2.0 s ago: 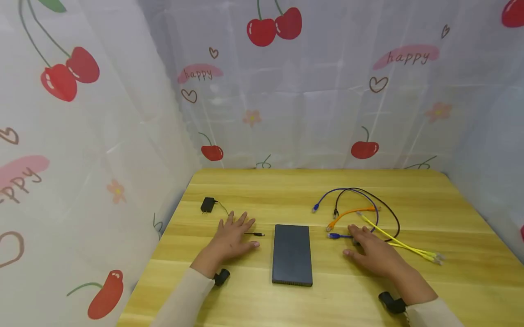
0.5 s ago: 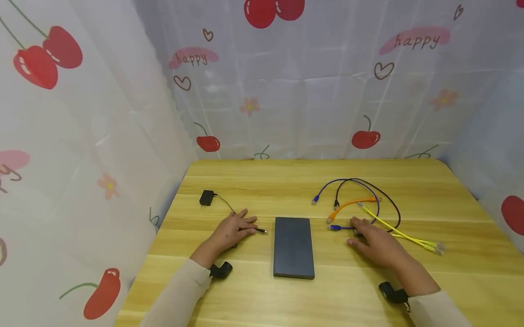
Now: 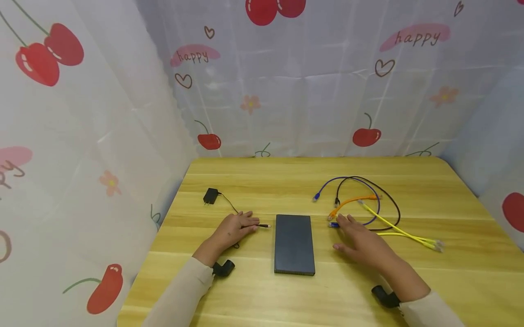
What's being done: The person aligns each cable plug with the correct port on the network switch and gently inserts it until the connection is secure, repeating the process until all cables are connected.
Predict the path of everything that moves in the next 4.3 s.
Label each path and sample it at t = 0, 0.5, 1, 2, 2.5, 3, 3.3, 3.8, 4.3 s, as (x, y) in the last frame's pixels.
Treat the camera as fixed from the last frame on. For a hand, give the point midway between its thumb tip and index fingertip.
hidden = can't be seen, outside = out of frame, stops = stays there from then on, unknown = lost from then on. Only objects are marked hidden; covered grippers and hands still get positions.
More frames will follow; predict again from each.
dark gray network switch: (294, 243) (294, 243) (292, 243) (293, 243) (295, 241) (296, 236) stops
left hand: (261, 225) (262, 227) (264, 229) (261, 230) (261, 233) (263, 236) (265, 242) (269, 243) (272, 243)
right hand: (337, 231) (308, 250) (292, 255) (275, 259) (277, 257) (280, 249) (284, 245) stops

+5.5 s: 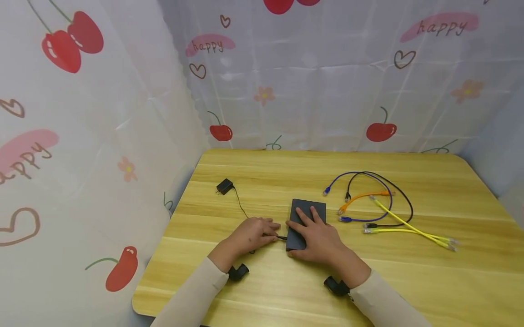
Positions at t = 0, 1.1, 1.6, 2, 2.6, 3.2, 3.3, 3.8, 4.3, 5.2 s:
yellow ethernet cable: (409, 231) (409, 231) (409, 231) (409, 231) (415, 233) (412, 230) (413, 230) (414, 229) (411, 232) (389, 236)
left hand: (281, 237) (287, 231) (290, 231) (293, 231) (299, 227) (306, 225) (308, 226) (318, 234) (324, 236) (323, 230)
right hand: (289, 237) (340, 230) (360, 233) (374, 234) (384, 231) (381, 229) (381, 229) (379, 230) (377, 229) (355, 232)

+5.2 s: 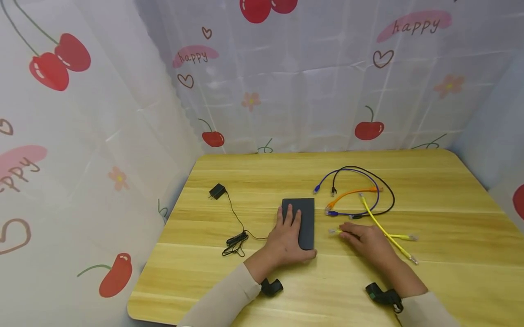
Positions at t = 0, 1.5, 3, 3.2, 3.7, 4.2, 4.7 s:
yellow ethernet cable: (374, 233) (360, 246) (360, 248) (360, 249) (359, 251) (355, 248) (355, 248)
yellow ethernet cable: (382, 230) (382, 230) (382, 230) (382, 230) (382, 230) (382, 230) (366, 235)
right hand: (342, 231) (326, 244) (322, 240) (322, 241) (321, 240) (350, 223) (364, 213)

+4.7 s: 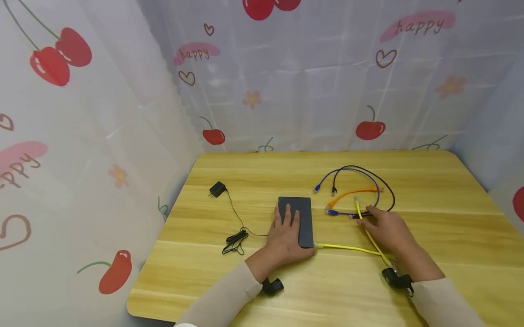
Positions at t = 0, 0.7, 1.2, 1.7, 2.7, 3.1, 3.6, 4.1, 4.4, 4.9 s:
yellow ethernet cable: (370, 236) (372, 235) (377, 233) (383, 232) (381, 242) (381, 244) (384, 243) (382, 237) (373, 233) (361, 232)
right hand: (364, 214) (371, 238) (379, 237) (388, 234) (358, 232) (347, 234) (348, 233) (347, 229) (341, 227) (328, 227)

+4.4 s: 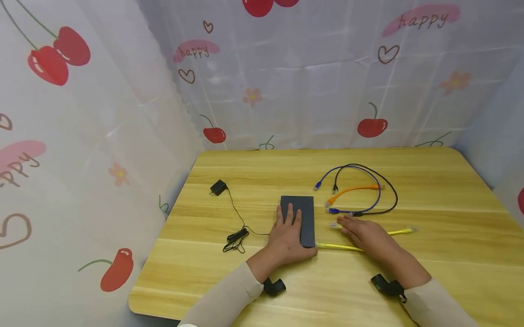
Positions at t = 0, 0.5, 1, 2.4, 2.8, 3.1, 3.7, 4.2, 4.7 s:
yellow ethernet cable: (374, 233) (363, 230) (355, 235) (352, 237) (347, 236) stops
right hand: (342, 226) (329, 226) (324, 232) (320, 234) (338, 223) (353, 215) (362, 213) (361, 214) (354, 215)

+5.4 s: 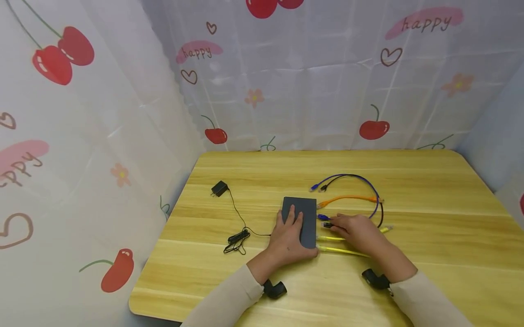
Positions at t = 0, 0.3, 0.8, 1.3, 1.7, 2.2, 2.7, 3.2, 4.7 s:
right hand: (332, 225) (328, 225) (325, 223) (326, 223) (325, 222) (323, 221) (325, 220) (329, 218) (325, 214)

